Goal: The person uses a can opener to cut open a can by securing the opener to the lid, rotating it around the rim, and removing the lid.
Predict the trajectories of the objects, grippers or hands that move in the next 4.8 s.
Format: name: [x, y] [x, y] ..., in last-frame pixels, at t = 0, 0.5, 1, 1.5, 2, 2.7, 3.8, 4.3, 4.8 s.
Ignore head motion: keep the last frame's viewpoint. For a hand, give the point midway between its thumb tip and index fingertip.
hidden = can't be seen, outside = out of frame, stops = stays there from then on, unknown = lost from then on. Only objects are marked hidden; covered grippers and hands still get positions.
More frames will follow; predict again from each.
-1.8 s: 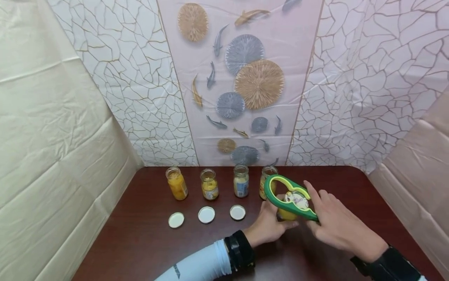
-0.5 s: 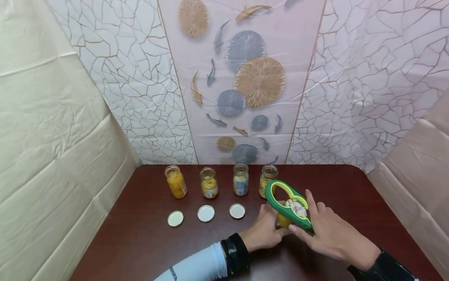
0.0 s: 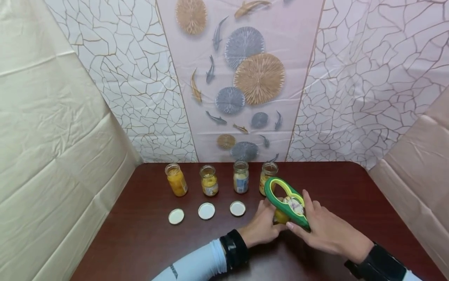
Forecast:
green and yellow jar opener: [287, 203] [281, 202] [283, 207] [288, 206] [306, 187] [316, 187] [314, 191] [313, 192] [299, 205]
wide glass jar of yellow fruit: [283, 215] [280, 215] [281, 219] [284, 219] [274, 217] [285, 202] [298, 183] [295, 184] [295, 184]
large white jar lid with printed top: [293, 205] [288, 205] [289, 208] [294, 206] [310, 188] [321, 190] [319, 194] [317, 195] [305, 207]
left hand: [293, 212] [294, 210] [299, 215] [299, 217] [286, 216] [296, 202] [303, 183] [300, 211] [294, 208]
right hand: [298, 206] [298, 209] [301, 210] [306, 208] [316, 192] [329, 192] [327, 195] [325, 196] [314, 206]

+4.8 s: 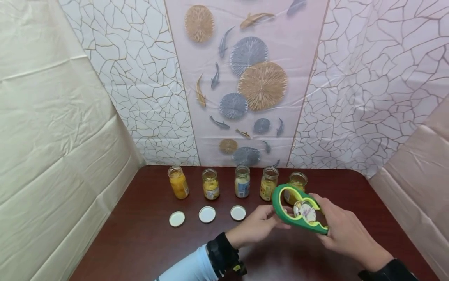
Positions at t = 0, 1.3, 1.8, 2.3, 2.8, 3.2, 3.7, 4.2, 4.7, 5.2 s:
green and yellow jar opener: [300, 209] [296, 204] [328, 185] [330, 186] [336, 186] stops
large white jar lid with printed top: [305, 212] [287, 206] [272, 215] [296, 226] [300, 232] [301, 230] [301, 223] [302, 223] [295, 220] [295, 220]
left hand: [294, 212] [294, 203] [277, 204] [306, 225] [308, 232] [307, 233] [309, 225] [308, 223] [286, 232] [262, 238]
right hand: [314, 211] [308, 203] [334, 189] [336, 189] [341, 190] [341, 190] [342, 191] [340, 189] [339, 194] [348, 199]

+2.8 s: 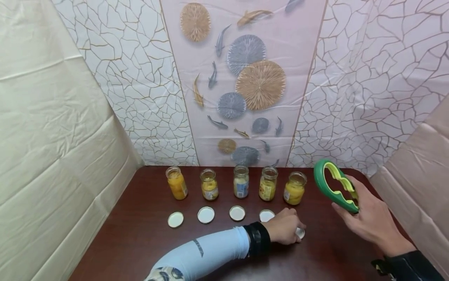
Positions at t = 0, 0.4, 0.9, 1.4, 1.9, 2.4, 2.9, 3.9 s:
green and yellow jar opener: [336, 186] [336, 187] [337, 187] [336, 184] [335, 189] [337, 187] [329, 196] [323, 192]
large white jar lid with printed top: [300, 233] [300, 231] [301, 223] [302, 223] [294, 220] stops
left hand: [308, 233] [307, 234] [308, 225] [308, 224] [285, 233] [261, 239] [254, 228] [243, 229]
right hand: [341, 190] [340, 191] [342, 191] [340, 189] [339, 194] [348, 199] [340, 208] [333, 204]

